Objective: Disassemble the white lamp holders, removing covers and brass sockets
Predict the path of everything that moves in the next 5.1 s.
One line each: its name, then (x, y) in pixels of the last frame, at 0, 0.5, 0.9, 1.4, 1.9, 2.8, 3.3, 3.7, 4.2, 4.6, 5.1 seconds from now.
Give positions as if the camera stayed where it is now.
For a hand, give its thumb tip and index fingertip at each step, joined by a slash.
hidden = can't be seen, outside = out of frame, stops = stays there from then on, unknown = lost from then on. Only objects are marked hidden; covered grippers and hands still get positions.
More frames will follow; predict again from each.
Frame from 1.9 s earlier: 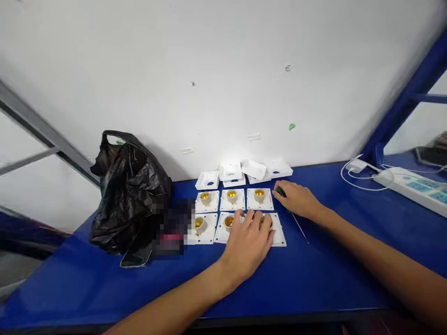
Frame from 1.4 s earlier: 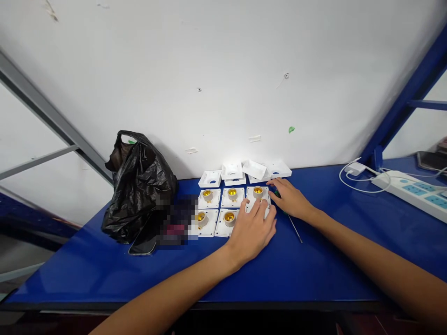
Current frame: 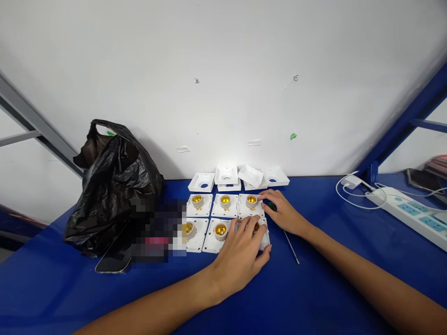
white base plate with brass socket: (255, 233) (255, 233) (255, 233) (255, 233) (255, 233) (255, 233) (255, 233) (259, 235) (260, 216) (260, 220) (264, 230)
left hand: (269, 245)/(268, 233) (269, 244)/(269, 233) (270, 245)/(269, 232) (270, 245)/(270, 234) (270, 245)/(270, 234) (273, 248)/(270, 233) (274, 253)/(270, 234) (275, 257)/(275, 236) (257, 224)/(238, 202) (242, 215)/(249, 208) (249, 214)/(255, 212)
right hand: (263, 203)/(255, 202) (262, 203)/(255, 204) (262, 205)/(254, 203) (261, 205)/(254, 203) (261, 205)/(255, 204) (261, 205)/(256, 204) (263, 201)/(261, 198) (260, 201)/(257, 203) (262, 200)/(257, 198) (260, 204)/(256, 199) (259, 188)/(259, 176)

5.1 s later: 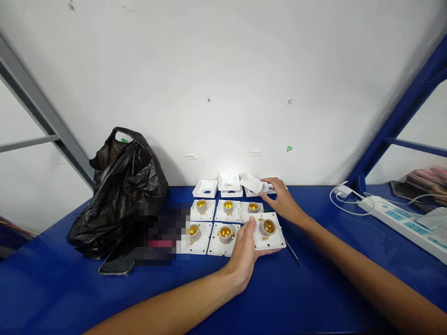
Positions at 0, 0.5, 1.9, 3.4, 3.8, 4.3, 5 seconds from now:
white base plate with brass socket: (267, 231) (268, 230) (272, 229) (266, 221) stops
white square lamp holder cover: (251, 183) (267, 171) (272, 225) (272, 216) (269, 216) stops
left hand: (253, 216)/(258, 216) (252, 214)/(260, 216) (266, 222)/(269, 213) (270, 230)/(257, 198) (267, 230)/(258, 199) (266, 230)/(256, 199) (268, 232)/(259, 197)
right hand: (261, 193)/(260, 182) (262, 175)/(265, 173) (265, 204)/(261, 210) (268, 215)/(254, 198) (263, 211)/(253, 201) stops

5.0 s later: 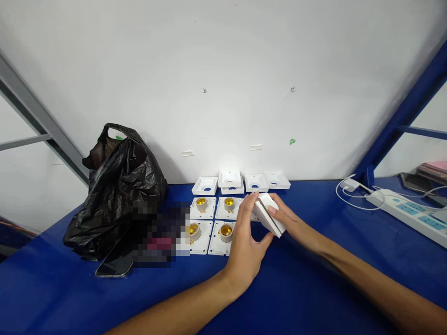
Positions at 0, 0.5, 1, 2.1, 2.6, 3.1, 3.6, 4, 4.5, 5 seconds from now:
white base plate with brass socket: (265, 219) (264, 216) (262, 213) (263, 216) (262, 216) (263, 216) (258, 211) (258, 213) (265, 207) (268, 214)
white square lamp holder cover: (271, 212) (268, 211) (265, 208) (267, 211) (267, 209) (266, 210) (273, 201) (264, 206) (269, 197) (269, 206)
left hand: (272, 230)/(261, 193) (268, 229)/(256, 195) (271, 226)/(249, 194) (272, 225)/(249, 194) (272, 225)/(251, 195) (271, 227)/(250, 196) (270, 225)/(245, 194) (269, 224)/(245, 195) (265, 215)/(250, 189) (257, 213)/(257, 203)
right hand: (266, 206)/(256, 199) (267, 211)/(254, 193) (267, 214)/(258, 196) (266, 215)/(262, 197) (268, 211)/(261, 197) (267, 212)/(262, 198) (272, 204)/(267, 194) (265, 222)/(258, 192) (268, 214)/(262, 189) (269, 211)/(260, 189)

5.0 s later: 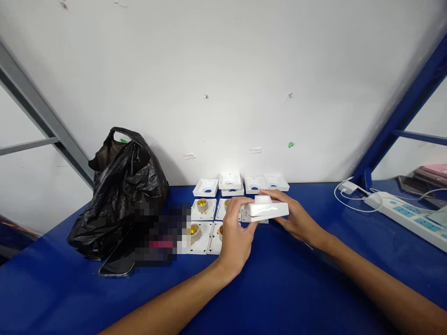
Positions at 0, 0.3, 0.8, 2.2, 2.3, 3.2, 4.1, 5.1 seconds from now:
white base plate with brass socket: (267, 215) (268, 214) (269, 215) (264, 227) (264, 233) (258, 238) stops
white base plate with brass socket: (249, 216) (249, 216) (249, 216) (249, 216) (249, 216) (256, 208) (254, 226) (248, 216)
white square lamp holder cover: (267, 207) (270, 204) (267, 206) (265, 223) (264, 229) (259, 241) stops
white square lamp holder cover: (277, 182) (277, 182) (277, 182) (277, 182) (277, 182) (277, 182) (277, 184) (258, 200)
left hand: (256, 214)/(255, 204) (256, 215)/(255, 201) (258, 220)/(256, 217) (258, 215)/(251, 193) (253, 211)/(251, 192) (241, 208)/(245, 211) (233, 204)/(255, 206) (231, 198)/(250, 196)
right hand: (267, 212)/(258, 191) (269, 210)/(260, 192) (267, 214)/(262, 197) (270, 231)/(257, 220) (270, 240)/(257, 230) (252, 209)/(251, 202) (277, 190)/(275, 181) (267, 196)/(267, 212)

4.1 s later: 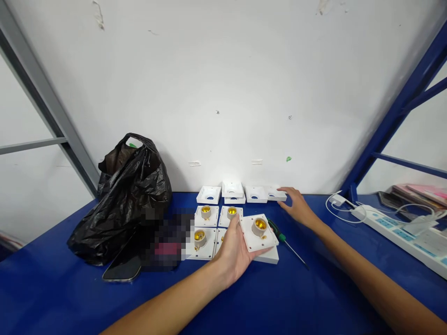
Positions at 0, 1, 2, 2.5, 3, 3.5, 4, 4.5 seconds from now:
white base plate with brass socket: (258, 232) (254, 222) (261, 224) (258, 220) (254, 216) stops
white square lamp holder cover: (277, 194) (262, 208) (261, 213) (258, 213) (255, 209) stops
left hand: (239, 210)/(258, 213) (239, 204)/(255, 204) (265, 226)/(255, 210) (265, 226)/(251, 210) (255, 213)/(253, 210) (255, 213)/(250, 207) stops
right hand: (277, 199)/(275, 191) (271, 204)/(270, 219) (273, 216)/(263, 210) (268, 219)/(265, 213) (266, 224)/(266, 212) (267, 223)/(268, 214) (268, 222)/(269, 215) (270, 220)/(268, 211)

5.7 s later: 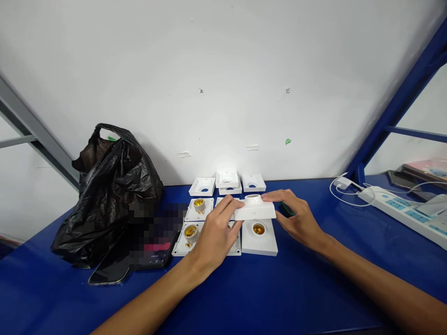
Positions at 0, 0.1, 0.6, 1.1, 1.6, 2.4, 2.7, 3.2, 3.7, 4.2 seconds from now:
white base plate with brass socket: (255, 214) (255, 214) (259, 208) (256, 208) (255, 205) (255, 205) hidden hidden hidden hidden
white base plate with brass socket: (223, 204) (223, 204) (223, 204) (223, 204) (227, 207) (227, 200) (255, 214) (255, 213) (246, 212) (239, 209)
white square lamp holder cover: (253, 182) (253, 182) (253, 182) (253, 182) (253, 182) (253, 182) (253, 182) (253, 182) (252, 183) (265, 179)
left hand: (241, 216)/(250, 207) (244, 216)/(250, 208) (250, 214)/(245, 210) (254, 226)/(244, 220) (233, 208)/(236, 209) (226, 201)/(229, 191) (253, 218)/(252, 202) (246, 206)/(251, 211) (241, 204)/(247, 208) (239, 205)/(245, 203)
right hand: (268, 209)/(263, 201) (268, 209)/(263, 202) (263, 211)/(263, 200) (270, 205)/(265, 200) (271, 205)/(262, 207) (267, 203)/(256, 200) (262, 202)/(253, 190) (263, 199)/(255, 194) (261, 193)/(257, 191) (275, 182)/(265, 193)

